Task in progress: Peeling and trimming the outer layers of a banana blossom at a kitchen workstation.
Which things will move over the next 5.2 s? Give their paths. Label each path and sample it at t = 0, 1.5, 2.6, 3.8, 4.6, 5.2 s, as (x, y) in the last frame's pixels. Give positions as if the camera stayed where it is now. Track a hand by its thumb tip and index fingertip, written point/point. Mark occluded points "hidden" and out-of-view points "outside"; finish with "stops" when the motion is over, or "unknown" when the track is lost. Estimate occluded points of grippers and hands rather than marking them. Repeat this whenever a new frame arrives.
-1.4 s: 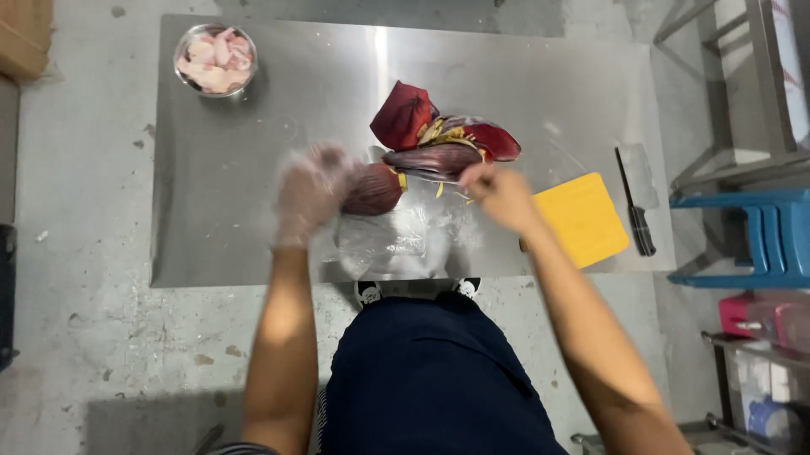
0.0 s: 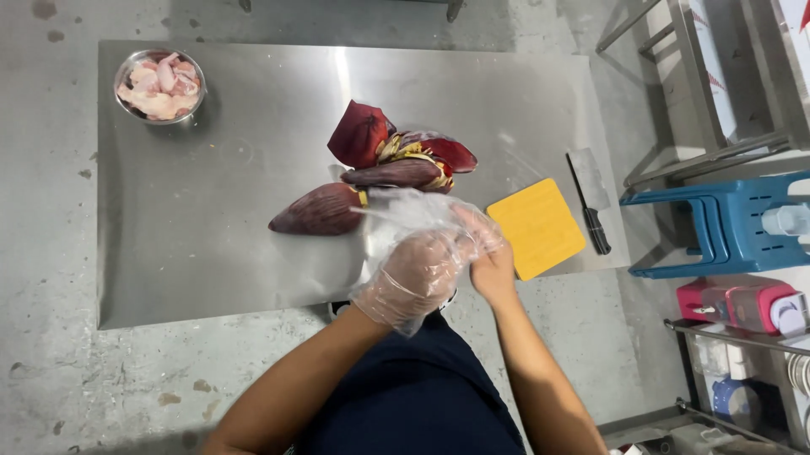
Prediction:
left hand: (453, 258)/(469, 239) (495, 236)/(498, 215) (505, 242)/(505, 232) (415, 184)/(413, 181) (495, 255)/(505, 236) (506, 249)/(503, 241)
right hand: (467, 237)/(459, 211) (568, 163)/(517, 134) (559, 155)/(533, 122) (547, 192)/(499, 153) (558, 164)/(525, 125) (549, 150)/(514, 126)

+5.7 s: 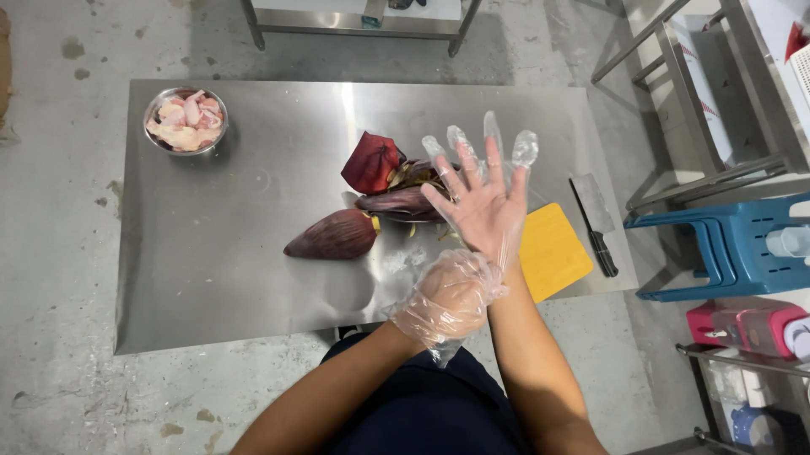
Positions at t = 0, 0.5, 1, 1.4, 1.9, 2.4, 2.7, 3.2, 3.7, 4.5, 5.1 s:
left hand: (494, 290)/(493, 287) (420, 227)/(414, 238) (379, 199)/(385, 200) (370, 204)/(369, 192) (396, 201)/(398, 201) (346, 157)/(351, 168) (288, 162)/(286, 163) (430, 254)/(435, 243) (483, 270)/(475, 263) (481, 244)/(484, 217) (504, 244)/(500, 228)
right hand: (531, 167)/(492, 137) (539, 186)/(491, 153) (462, 225)/(421, 204) (485, 226)/(433, 210) (439, 278)/(419, 240) (397, 320)/(402, 267) (437, 237)/(419, 215) (458, 255)/(435, 195) (523, 188)/(457, 166) (541, 149)/(519, 112) (587, 150)/(532, 92)

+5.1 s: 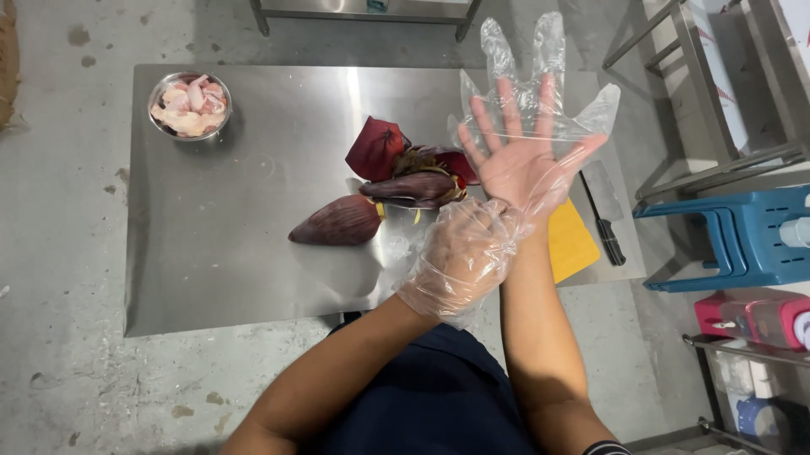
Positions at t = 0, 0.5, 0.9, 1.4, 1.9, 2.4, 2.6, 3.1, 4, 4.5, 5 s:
whole purple banana blossom: (339, 221) (339, 221) (339, 221) (339, 221) (339, 221) (339, 221) (339, 221) (339, 221) (351, 237) (326, 228) (384, 182)
left hand: (519, 233)/(516, 217) (501, 247)/(500, 233) (491, 265)/(497, 259) (508, 265)/(486, 239) (489, 267)/(505, 253) (499, 279)/(489, 257) (510, 265)/(476, 238) (514, 285)/(513, 277) (351, 276)/(319, 205) (325, 234)/(303, 209) (368, 187)/(359, 164)
right hand: (608, 138)/(552, 78) (520, 137)/(464, 136) (503, 147)/(473, 143) (576, 177)/(518, 150) (540, 171)/(509, 144) (505, 163)/(476, 149) (485, 161)/(474, 150) (506, 179)/(486, 155) (498, 247)/(493, 263) (414, 272)/(412, 245) (398, 234)/(427, 169)

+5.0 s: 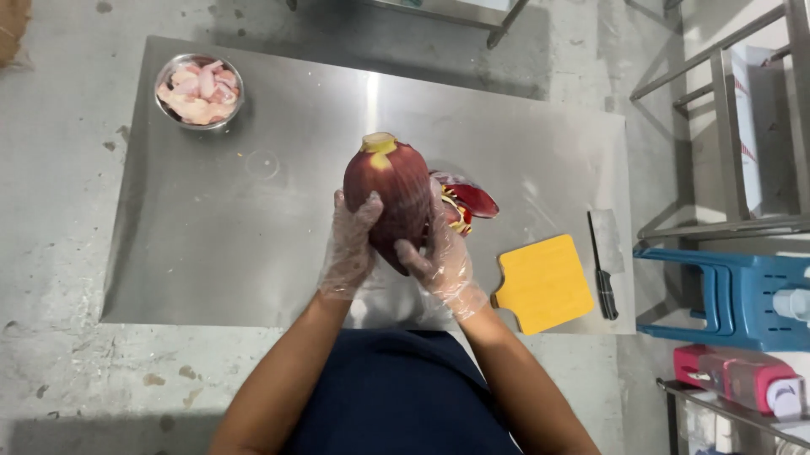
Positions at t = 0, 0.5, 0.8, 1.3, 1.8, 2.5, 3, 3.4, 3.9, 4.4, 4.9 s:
whole purple banana blossom: (390, 200) (389, 208) (471, 249) (550, 239) (599, 225) (591, 223) (567, 240) (556, 260) (551, 249) (518, 244) (527, 245)
black-handled cleaver: (604, 262) (604, 262) (604, 262) (604, 262) (625, 220) (645, 231) (620, 285) (596, 278) (613, 278) (579, 273) (589, 274)
left hand: (375, 198)/(370, 170) (353, 167)/(384, 171) (429, 217)/(465, 240) (533, 221)/(505, 236) (593, 233)/(574, 201) (590, 234)/(578, 207) (567, 258)/(539, 218) (568, 266)/(534, 236) (570, 254)/(520, 220) (531, 253)/(497, 224) (541, 259)/(496, 224)
right hand: (399, 245)/(437, 184) (430, 285)/(445, 222) (467, 281)/(498, 248) (534, 254)/(567, 237) (598, 241)/(621, 238) (642, 281)/(629, 264) (621, 319)/(606, 296) (613, 304)/(597, 282) (625, 291)/(618, 277) (593, 300)/(580, 277) (594, 302)/(583, 280)

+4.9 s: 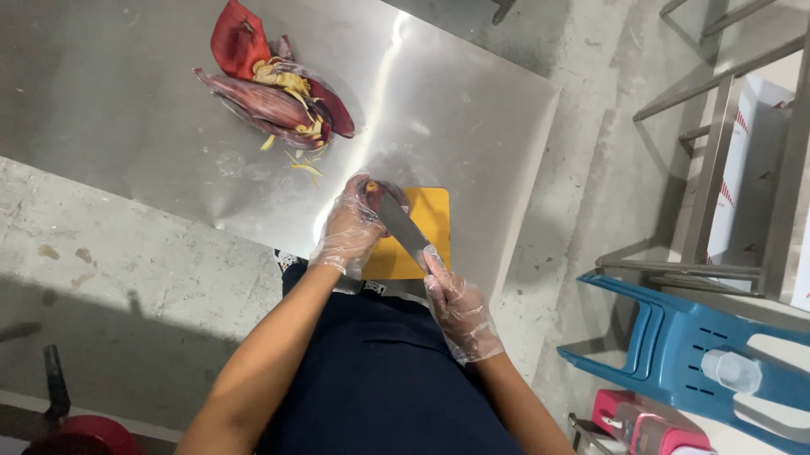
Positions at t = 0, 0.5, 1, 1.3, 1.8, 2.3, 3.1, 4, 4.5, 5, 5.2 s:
whole purple banana blossom: (378, 201) (382, 202) (379, 201) (380, 202) (385, 201) (383, 200) (400, 219) (392, 214) (393, 216) (396, 224) (399, 216)
black-handled cleaver: (413, 240) (417, 244) (417, 242) (415, 241) (419, 238) (417, 238) (447, 211) (460, 199) stops
left hand: (400, 224)/(369, 176) (402, 225)/(368, 175) (400, 223)/(365, 174) (406, 217)/(369, 176) (399, 223)/(369, 174) (399, 221)/(368, 172) (410, 240)/(400, 193) (402, 240)/(393, 185) (404, 235)/(398, 185) (402, 242)/(406, 191) (416, 239)/(402, 190)
right hand: (430, 280)/(426, 254) (434, 283)/(430, 257) (432, 282)/(428, 255) (430, 281)/(427, 254) (433, 280)/(430, 254) (432, 280)/(430, 254) (462, 249)/(457, 228) (421, 227)/(429, 200) (405, 227)/(398, 202) (414, 216)/(412, 211) (420, 209)/(415, 205)

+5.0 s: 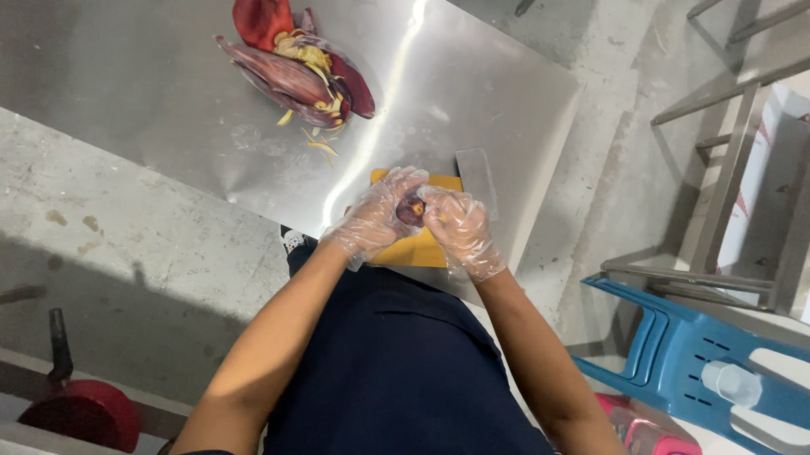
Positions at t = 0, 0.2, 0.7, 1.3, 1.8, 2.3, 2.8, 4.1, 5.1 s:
whole purple banana blossom: (410, 210) (414, 202) (400, 185) (409, 185) (411, 190) (414, 190) (408, 183) (405, 172) (402, 181)
left hand: (415, 229)/(423, 177) (429, 226)/(418, 176) (410, 190)/(403, 157) (411, 193)/(412, 162) (407, 238)/(407, 157) (420, 221)/(409, 155) (411, 220)/(408, 151) (427, 182)/(390, 140) (410, 186)/(386, 152)
right hand: (429, 203)/(428, 198) (436, 196)/(431, 191) (414, 199)/(427, 168) (418, 194)/(422, 166) (421, 206)/(413, 161) (438, 207)/(415, 163) (441, 195)/(438, 181) (430, 191)/(442, 174) (425, 185)/(429, 165)

